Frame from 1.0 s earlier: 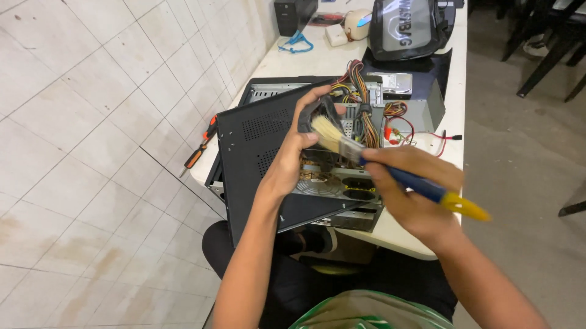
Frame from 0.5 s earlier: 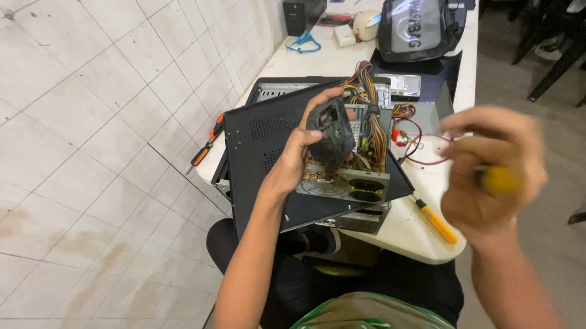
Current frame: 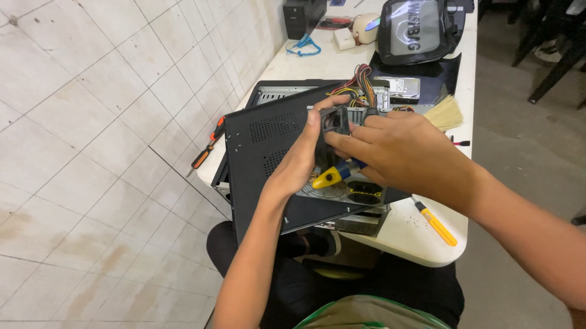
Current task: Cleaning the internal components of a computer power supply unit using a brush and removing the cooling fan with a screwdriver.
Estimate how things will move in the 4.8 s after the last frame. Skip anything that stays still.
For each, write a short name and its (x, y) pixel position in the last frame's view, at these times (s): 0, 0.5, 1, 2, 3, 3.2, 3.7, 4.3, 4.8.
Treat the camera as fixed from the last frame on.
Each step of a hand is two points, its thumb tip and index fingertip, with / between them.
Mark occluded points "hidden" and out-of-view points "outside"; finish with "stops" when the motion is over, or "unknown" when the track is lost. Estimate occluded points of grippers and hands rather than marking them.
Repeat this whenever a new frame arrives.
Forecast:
paintbrush with blue and yellow handle: (385, 148) (388, 146) (396, 148) (392, 159) (394, 155) (394, 154) (391, 158) (401, 158) (390, 162)
black cooling fan: (332, 135) (341, 141) stops
left hand: (311, 108)/(350, 99) (328, 107)/(361, 111) (328, 108)/(360, 103) (334, 113)/(366, 111) (326, 111)/(365, 111) (337, 110)/(372, 111) (338, 103)/(365, 106) (338, 101)/(355, 102) (331, 104)/(365, 119)
right hand: (363, 172)/(336, 139) (365, 142)/(350, 150) (360, 156)/(346, 145) (353, 170)/(342, 138) (357, 176)/(344, 149) (359, 160)/(347, 152) (359, 180)/(344, 140) (353, 168)/(349, 139) (363, 170)/(344, 141)

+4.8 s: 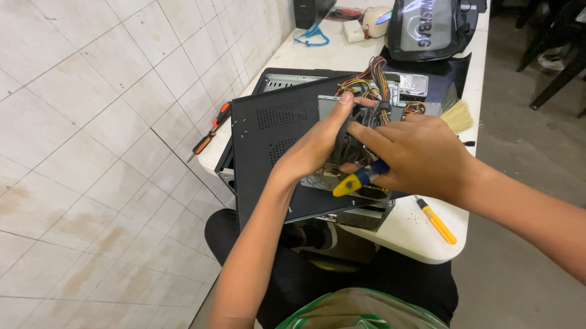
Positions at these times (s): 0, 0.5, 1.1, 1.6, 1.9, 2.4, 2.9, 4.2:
paintbrush with blue and yellow handle: (401, 154) (411, 157) (404, 148) (412, 142) (404, 155) (419, 155) (413, 162) (407, 159)
left hand: (350, 90)/(379, 109) (348, 94)/(381, 110) (349, 88)/(382, 106) (350, 93)/(384, 106) (352, 92)/(383, 111) (350, 93)/(385, 112) (349, 95)/(383, 111) (352, 100)/(360, 92)
right hand: (372, 162)/(355, 131) (351, 169)/(359, 133) (364, 175)/(356, 129) (373, 170)/(363, 130) (348, 170)/(361, 135) (357, 166)/(366, 139) (352, 169)/(363, 147) (351, 157)/(351, 145)

